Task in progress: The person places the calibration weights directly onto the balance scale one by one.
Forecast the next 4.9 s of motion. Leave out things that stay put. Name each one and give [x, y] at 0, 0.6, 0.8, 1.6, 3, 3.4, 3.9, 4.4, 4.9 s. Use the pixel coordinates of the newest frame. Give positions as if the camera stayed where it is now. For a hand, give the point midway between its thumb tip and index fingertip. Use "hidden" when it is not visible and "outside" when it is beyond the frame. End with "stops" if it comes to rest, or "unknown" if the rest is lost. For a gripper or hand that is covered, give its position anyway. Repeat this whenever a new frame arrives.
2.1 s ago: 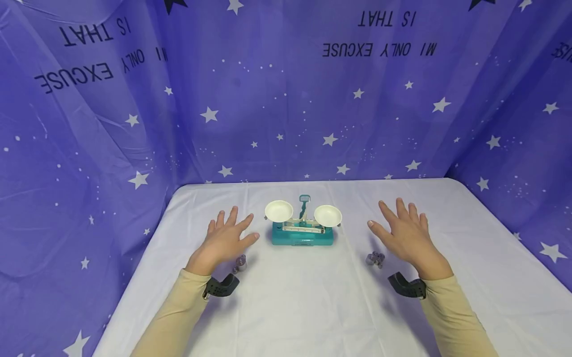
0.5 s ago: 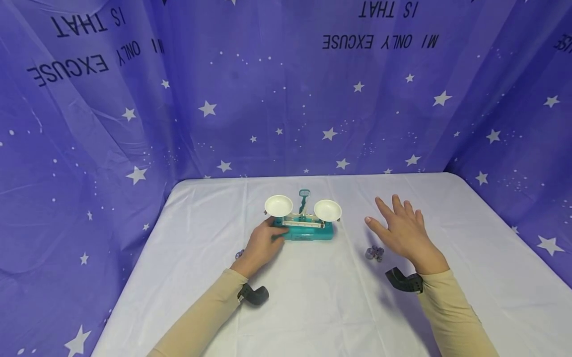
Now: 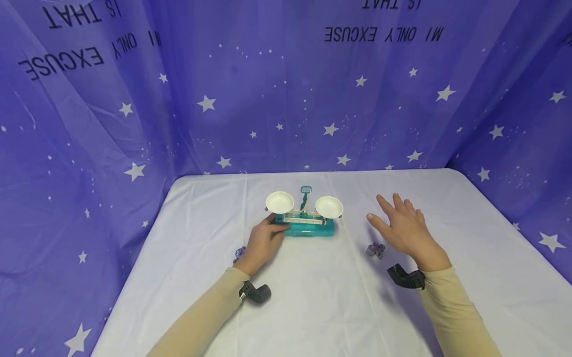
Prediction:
medium steel calibration weight: [382, 248] [382, 248] [382, 248] [382, 248] [381, 243] [381, 240] [384, 228] [378, 213] [354, 195]
right hand: [373, 206] [376, 204] [380, 204] [391, 234] [383, 244] [383, 241] [384, 229] [379, 212] [354, 195]

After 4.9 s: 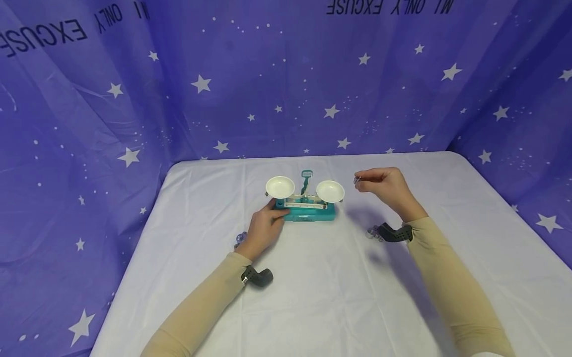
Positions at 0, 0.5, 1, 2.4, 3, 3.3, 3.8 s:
medium steel calibration weight: [357, 180] [332, 180] [328, 184] [320, 189] stops
right hand: [356, 181] [331, 180] [328, 185] [319, 191] stops

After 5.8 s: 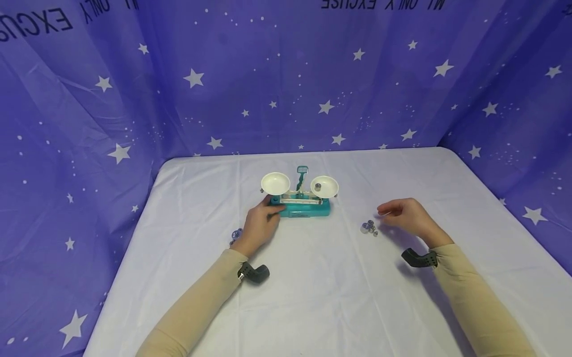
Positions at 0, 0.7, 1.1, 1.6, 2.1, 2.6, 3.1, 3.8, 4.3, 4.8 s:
small steel calibration weight: [371, 223] [371, 223] [367, 221] [366, 222] [365, 222] [367, 222] [367, 218] [363, 198] [352, 188] [339, 179]
right hand: [381, 216] [373, 222] [369, 223] [369, 224] [368, 225] [368, 224] [368, 220] [362, 198] [351, 188] [337, 180]

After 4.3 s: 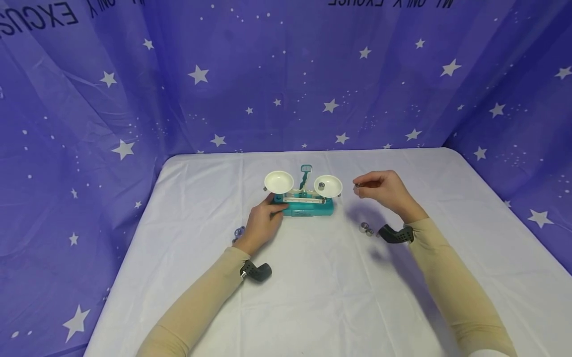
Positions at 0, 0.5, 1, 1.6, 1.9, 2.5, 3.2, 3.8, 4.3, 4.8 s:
small steel calibration weight: [356, 187] [343, 179] [332, 174] [327, 177] [324, 178] stops
right hand: [355, 187] [341, 179] [329, 176] [325, 178] [323, 180] [323, 182] [322, 182] [362, 175] [402, 195] [401, 218]

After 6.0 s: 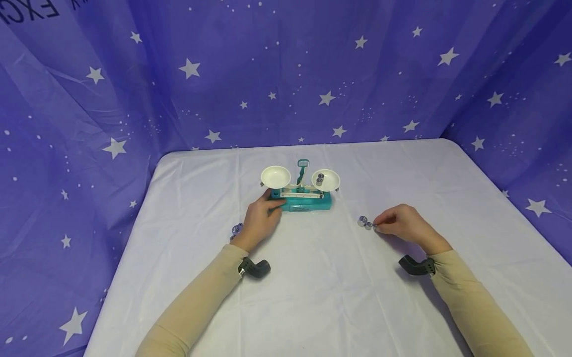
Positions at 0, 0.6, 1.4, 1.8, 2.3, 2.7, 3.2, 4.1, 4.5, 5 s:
tiny steel calibration weight: [375, 227] [373, 223] [370, 209] [364, 195] [358, 176] [343, 168] [330, 169] [324, 172] stops
right hand: [376, 228] [374, 224] [370, 207] [363, 194] [355, 175] [341, 167] [329, 168] [325, 171] stops

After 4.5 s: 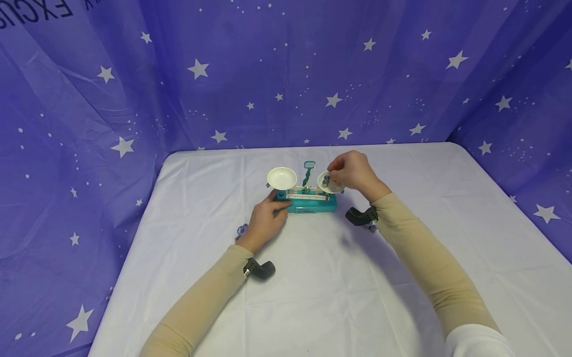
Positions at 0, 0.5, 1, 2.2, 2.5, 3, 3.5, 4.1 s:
right hand: [330, 173] [330, 176] [330, 174] [394, 199] [394, 212] [380, 227] [375, 229] [374, 228]

